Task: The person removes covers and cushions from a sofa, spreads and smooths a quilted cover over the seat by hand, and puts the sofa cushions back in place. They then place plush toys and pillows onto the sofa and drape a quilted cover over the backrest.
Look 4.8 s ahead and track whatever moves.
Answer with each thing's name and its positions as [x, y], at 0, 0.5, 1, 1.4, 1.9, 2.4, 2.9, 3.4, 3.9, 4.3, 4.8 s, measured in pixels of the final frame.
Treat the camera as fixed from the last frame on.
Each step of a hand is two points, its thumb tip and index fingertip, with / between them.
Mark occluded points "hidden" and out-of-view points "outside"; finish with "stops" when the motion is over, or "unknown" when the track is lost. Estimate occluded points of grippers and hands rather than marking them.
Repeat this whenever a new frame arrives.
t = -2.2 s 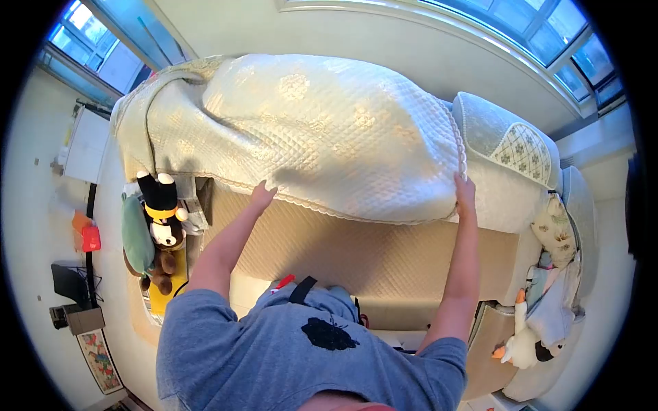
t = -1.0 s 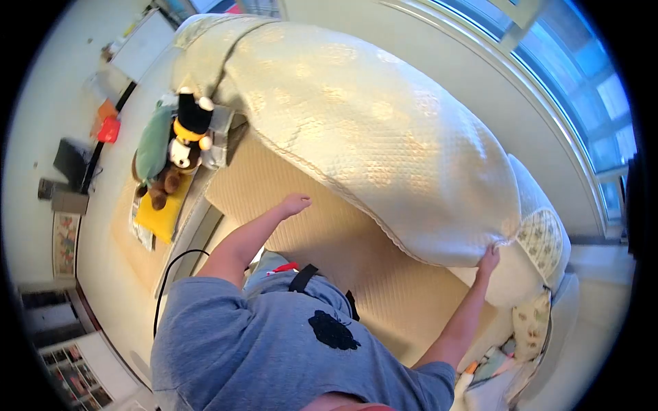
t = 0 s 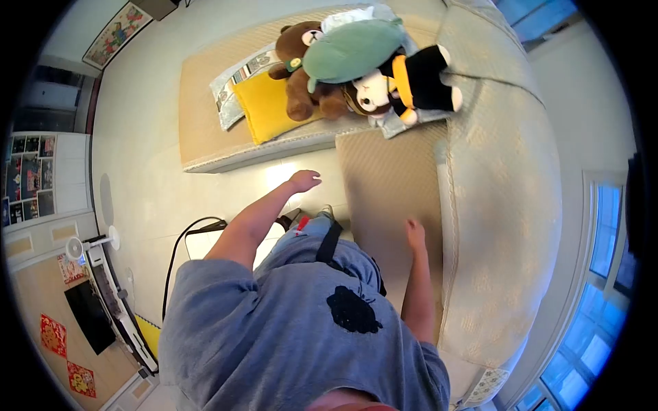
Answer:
green frog plush: [353, 50] [353, 50] [340, 43] [211, 54] [118, 150] [134, 132] [155, 73] [171, 56] [217, 29] [226, 51] [226, 51]
left hand: [320, 183]/[318, 178] [247, 161]/[249, 161] [204, 166]/[207, 167] [176, 188]/[180, 188] [109, 162]/[120, 160] [104, 145]/[110, 143] [106, 140]/[111, 141] [125, 69]/[128, 70] [138, 52]/[140, 54] [166, 14]/[167, 15] outside
right hand: [406, 224]/[409, 221] [338, 74]/[363, 79] [329, 51]/[340, 49] [209, 63]/[216, 54] [122, 146]/[118, 139] [122, 122]/[129, 117] [131, 76]/[139, 69] [144, 52]/[152, 47] [175, 28]/[182, 29] [182, 57]/[187, 60] [204, 41]/[208, 43]

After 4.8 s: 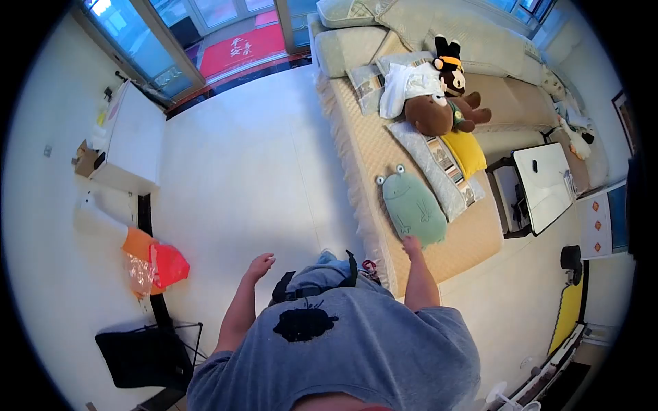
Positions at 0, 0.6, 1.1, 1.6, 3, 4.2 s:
cream quilted sofa cover: [468, 41] [468, 41] [468, 41] [468, 41] [405, 27] [412, 28]
left hand: [271, 259]/[271, 254] [235, 186]/[234, 190] [281, 66]/[282, 69] [351, 20]/[352, 27] outside/[331, 4] [342, 1]/[343, 2]
right hand: [403, 239]/[403, 236] [370, 176]/[372, 176] [360, 134]/[363, 135] [375, 85]/[378, 87] [352, 60]/[355, 64] [356, 24]/[365, 31]

